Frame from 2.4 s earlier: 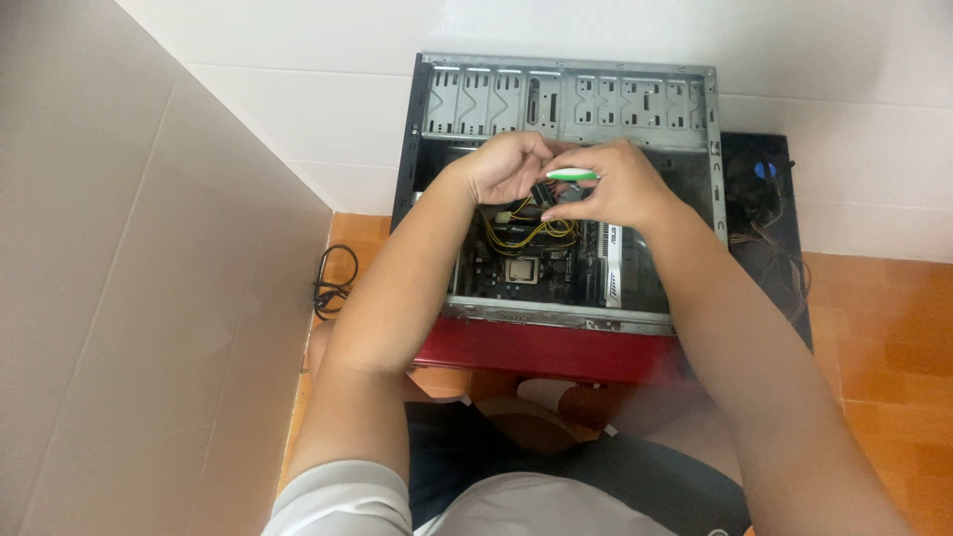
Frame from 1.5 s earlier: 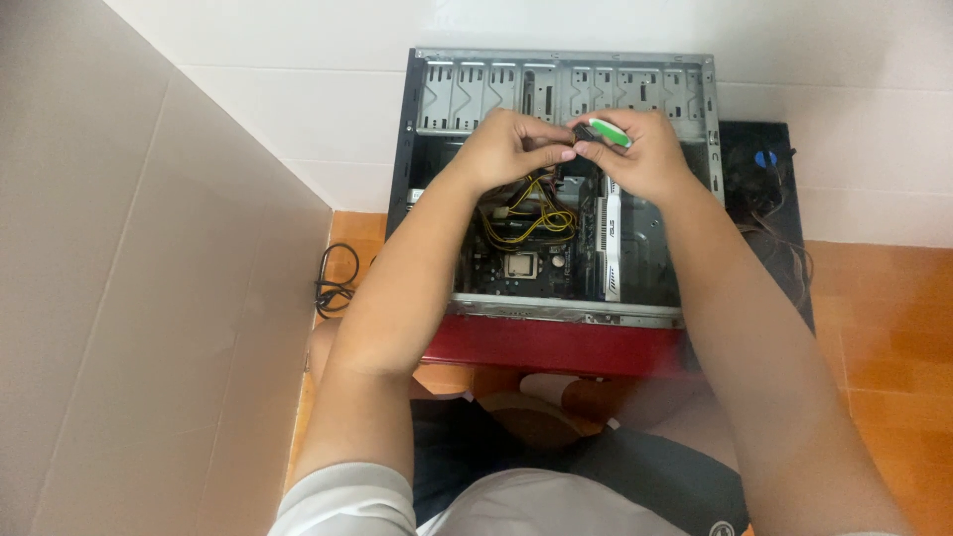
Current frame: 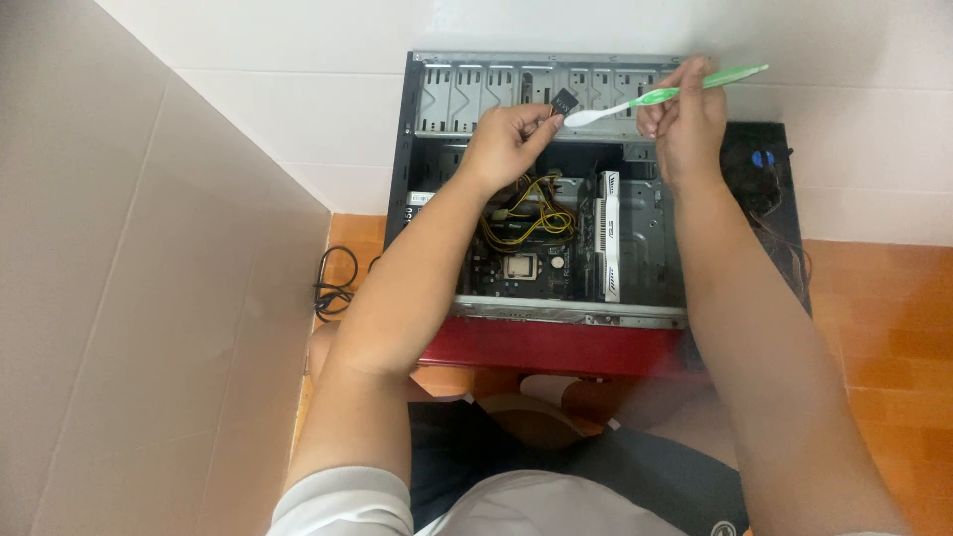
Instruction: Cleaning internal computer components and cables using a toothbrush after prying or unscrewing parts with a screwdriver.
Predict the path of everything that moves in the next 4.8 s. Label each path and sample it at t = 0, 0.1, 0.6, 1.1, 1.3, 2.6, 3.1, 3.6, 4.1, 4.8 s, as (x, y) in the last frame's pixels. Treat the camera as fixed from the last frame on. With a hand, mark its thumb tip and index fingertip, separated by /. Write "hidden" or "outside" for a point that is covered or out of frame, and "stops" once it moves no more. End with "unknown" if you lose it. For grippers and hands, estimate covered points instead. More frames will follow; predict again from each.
green and white toothbrush: (666, 94) (663, 92) (664, 93) (662, 91) (667, 77) (659, 83) (644, 88) (660, 91) (657, 90) (577, 152)
power cables with black connectors: (558, 106) (559, 105) (561, 111) (563, 113) (565, 115) (557, 115) (551, 111) (556, 111) (557, 113) (507, 77)
left hand: (555, 123)/(559, 127) (554, 122)/(559, 128) (559, 129)/(560, 136) (559, 130)/(564, 134) (559, 129)/(564, 137) (549, 120)/(551, 153) (547, 114)/(547, 147) (544, 110)/(543, 144) (546, 114)/(541, 147) (495, 78)/(498, 112)
right hand: (702, 64)/(676, 85) (676, 67)/(674, 82) (679, 69)/(675, 81) (678, 65)/(669, 78) (689, 63)/(679, 69) (693, 65)/(665, 73) (675, 67)/(647, 80) (679, 67)/(658, 81) (679, 68)/(654, 85) (561, 150)/(562, 168)

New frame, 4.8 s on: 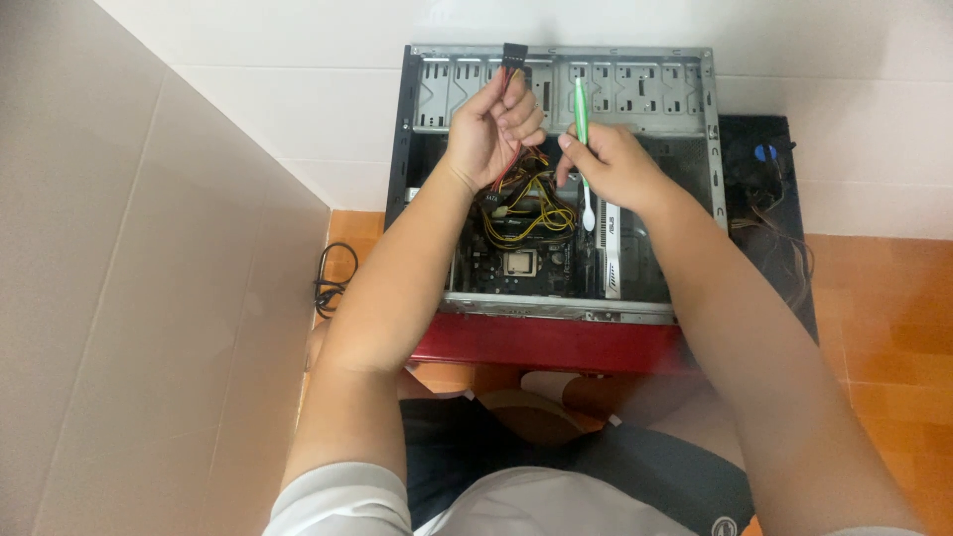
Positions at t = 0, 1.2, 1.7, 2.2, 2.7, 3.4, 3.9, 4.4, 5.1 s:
green and white toothbrush: (582, 146) (665, 98) (655, 106) (634, 113) (623, 127) (683, 98) (667, 100) (673, 92) (685, 84)
power cables with black connectors: (511, 69) (570, 132) (590, 133) (574, 150) (575, 161) (569, 134) (572, 134) stops
left hand: (499, 69)/(502, 104) (544, 134)/(576, 141) (558, 204)/(580, 205) (538, 145)/(563, 124) (570, 171)/(576, 159) (563, 146)/(564, 153) (563, 149)/(567, 151) stops
right hand: (566, 144)/(566, 162) (631, 95)/(660, 108) (615, 107)/(649, 117) (593, 124)/(629, 122) (582, 133)/(618, 132) (669, 68)/(671, 85) (701, 65)/(652, 111) (688, 66)/(656, 93) (694, 64)/(662, 85)

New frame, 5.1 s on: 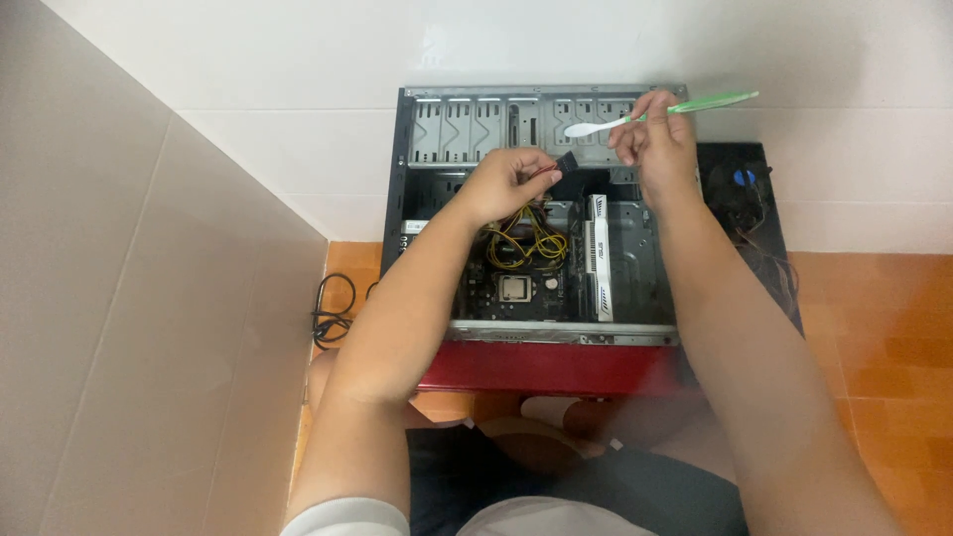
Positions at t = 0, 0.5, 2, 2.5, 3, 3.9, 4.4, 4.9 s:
power cables with black connectors: (561, 164) (560, 167) (563, 176) (565, 183) (570, 189) (561, 172) stops
left hand: (553, 181)/(554, 178) (553, 183)/(554, 179) (555, 189)/(557, 192) (557, 198)/(554, 197) (562, 203)/(559, 201) (554, 187)/(551, 180) (554, 184)/(547, 180) (549, 184)/(546, 171)
right hand: (668, 93)/(640, 113) (660, 93)/(634, 121) (676, 90)/(653, 118) (649, 99)/(629, 127) (678, 92)/(652, 115) (668, 97)/(642, 121) (658, 96)/(646, 112) (651, 102)/(615, 131)

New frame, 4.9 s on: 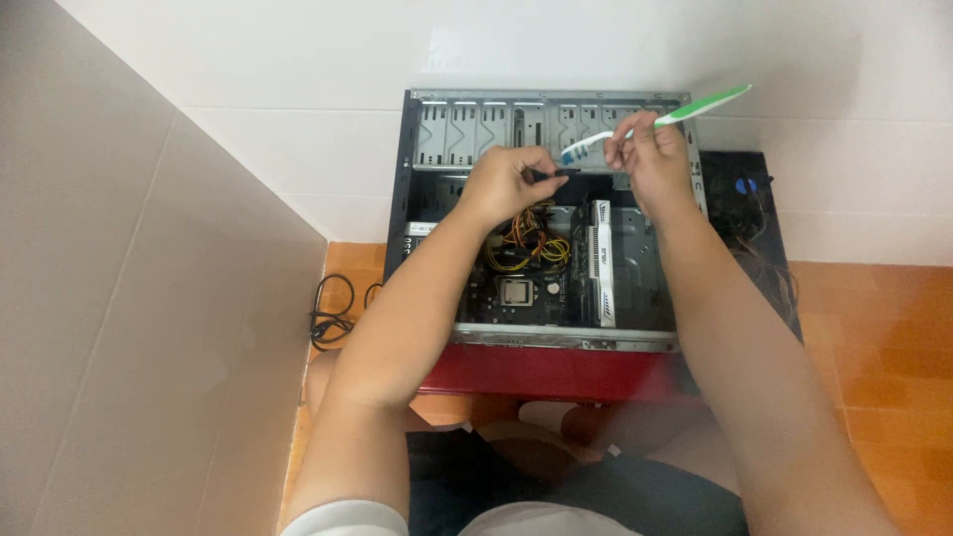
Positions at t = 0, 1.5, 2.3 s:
green and white toothbrush: (658, 122) (598, 164) (641, 140)
left hand: (552, 186)/(549, 173) (552, 162)/(542, 171) (534, 212)/(545, 187)
right hand: (656, 106)/(619, 134) (549, 196)/(579, 157) (594, 162)/(617, 130)

